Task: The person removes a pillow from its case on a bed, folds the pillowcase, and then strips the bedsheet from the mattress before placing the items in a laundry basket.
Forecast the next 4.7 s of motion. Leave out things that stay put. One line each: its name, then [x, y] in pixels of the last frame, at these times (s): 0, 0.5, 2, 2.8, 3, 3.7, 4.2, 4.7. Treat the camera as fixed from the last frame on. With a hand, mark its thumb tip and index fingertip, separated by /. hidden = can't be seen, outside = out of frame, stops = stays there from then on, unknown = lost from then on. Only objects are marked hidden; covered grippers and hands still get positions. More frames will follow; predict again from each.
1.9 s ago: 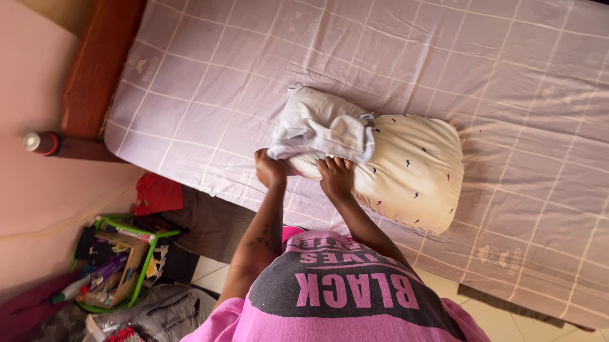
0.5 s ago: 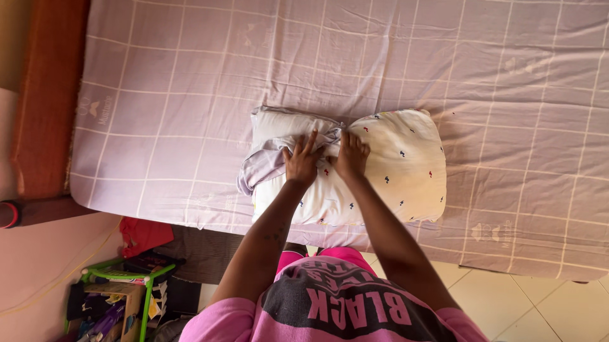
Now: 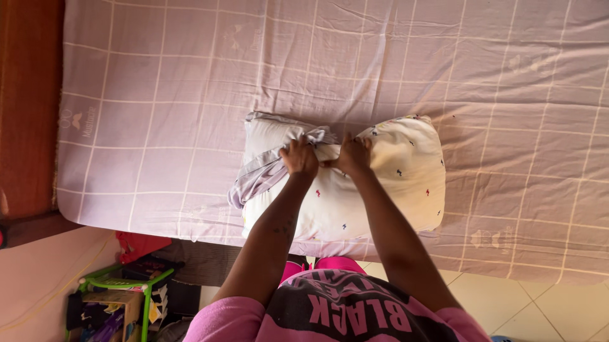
white patterned pillow: [344, 177] [340, 187] [349, 189] [348, 186] [366, 188] [439, 177] [494, 186] [456, 186]
lilac pillowcase: [274, 152] [235, 146] [291, 128] stops
left hand: [311, 152]/[310, 149] [228, 137]/[225, 137] [338, 240]/[327, 222] [383, 204]/[387, 192] [394, 203]/[395, 195] [410, 195]/[375, 208] [430, 200]/[425, 201] [413, 209]/[390, 216]
right hand: [320, 170]/[350, 129] [336, 171]/[356, 162] [396, 210]/[418, 194] [418, 189]/[422, 182] [429, 192]/[426, 185] [506, 213]/[497, 206] [593, 236]/outside [500, 252]/[537, 260]

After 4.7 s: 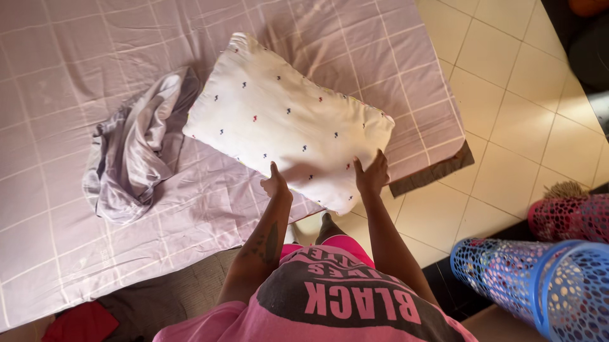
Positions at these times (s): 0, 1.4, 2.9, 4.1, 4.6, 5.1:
white patterned pillow: [287, 123] [283, 111] [293, 98] [360, 122] [552, 160] outside
left hand: [273, 162]/[267, 180] [301, 135]/[299, 120] [257, 111]/[255, 121] [321, 155]/[316, 148] [486, 165]/[478, 156] outside
right hand: [353, 159]/[382, 150] [302, 122]/[302, 109] [363, 95]/[367, 102] [397, 158]/[402, 150] [557, 213]/[565, 206] outside

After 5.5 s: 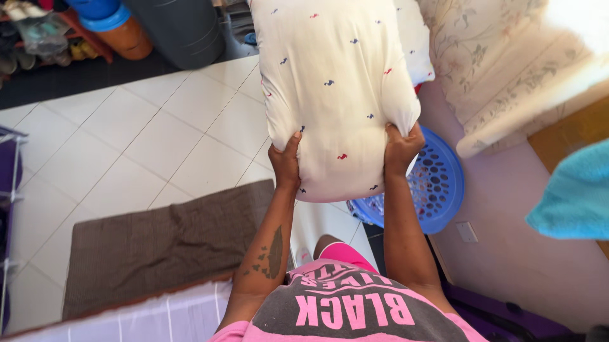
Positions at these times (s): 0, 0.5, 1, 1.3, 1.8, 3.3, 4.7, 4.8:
white patterned pillow: [335, 90] outside outside outside outside hidden hidden hidden
left hand: [298, 132]/[293, 124] [321, 20]/[317, 19] [356, 12]/[327, 13] outside [380, 32]/[390, 7] outside outside outside
right hand: [390, 122]/[397, 110] [411, 5]/outside outside outside [394, 25]/[414, 23] outside outside outside

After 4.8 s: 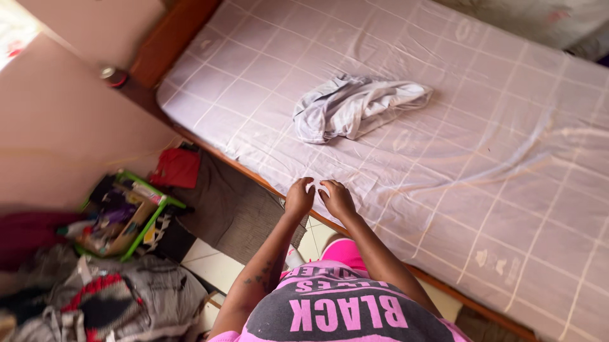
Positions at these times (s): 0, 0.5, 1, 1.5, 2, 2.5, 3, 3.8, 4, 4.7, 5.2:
lilac pillowcase: [354, 107] [354, 107] [350, 105] [334, 126] [306, 169] [375, 231] [433, 339] outside outside outside outside
left hand: [312, 186]/[311, 180] [309, 162]/[309, 158] [307, 145]/[306, 144] [309, 151]/[307, 152] [308, 163]/[323, 177] [362, 228]/[366, 224] [461, 324]/[450, 315] outside outside outside outside
right hand: [321, 192]/[322, 184] [334, 150]/[338, 146] [337, 134]/[341, 133] [320, 159]/[324, 155] [312, 208]/[311, 199] [393, 266]/[400, 258] outside/[448, 341] outside outside outside outside

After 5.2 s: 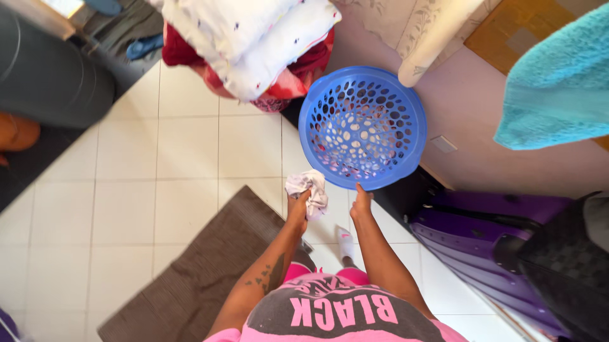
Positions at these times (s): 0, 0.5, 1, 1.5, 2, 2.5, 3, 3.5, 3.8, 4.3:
lilac pillowcase: [307, 191] [295, 186] [316, 179] [347, 106] hidden hidden hidden hidden hidden hidden
blue perforated basket lid: [363, 127] [362, 132] [423, 166] [407, 166] [366, 128] [361, 131] [361, 131] hidden hidden hidden
left hand: [311, 189]/[306, 180] [295, 181]/[298, 176] [319, 171]/[312, 164] [311, 167]/[315, 167] [280, 171]/[283, 173] [343, 200]/[344, 202] [422, 294]/[419, 292] outside outside outside
right hand: [355, 177]/[362, 175] [356, 181]/[356, 179] [395, 221]/[393, 214] [380, 223]/[378, 220] [357, 180]/[355, 180] [365, 214]/[356, 212] [426, 307]/[420, 301] outside outside outside

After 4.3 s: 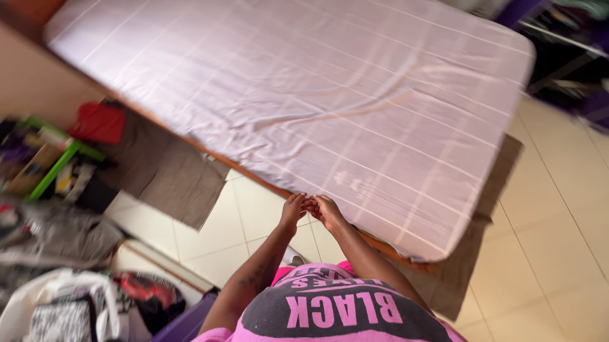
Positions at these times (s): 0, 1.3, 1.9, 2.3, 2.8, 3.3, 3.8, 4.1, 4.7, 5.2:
lilac checked bedsheet: [304, 95] [304, 95] [304, 95] [304, 95] [304, 95] [304, 95] [411, 89] [420, 80] [443, 74] [443, 71]
left hand: [304, 195]/[307, 196] [528, 270]/[525, 271] [566, 203]/[563, 206] [567, 159]/[563, 160] [515, 140]/[512, 139] [499, 148]/[493, 149] [524, 132]/[508, 136] [535, 123]/[519, 111] [518, 110]/[512, 108] [518, 108]/[517, 110]
right hand: [316, 196]/[311, 198] [530, 276]/[524, 274] [582, 202]/[574, 202] [582, 152]/[576, 155] [520, 127]/[516, 131] [488, 131]/[492, 134] [501, 130]/[507, 133] [511, 121]/[519, 124] [527, 106]/[523, 109] [524, 98]/[521, 97]

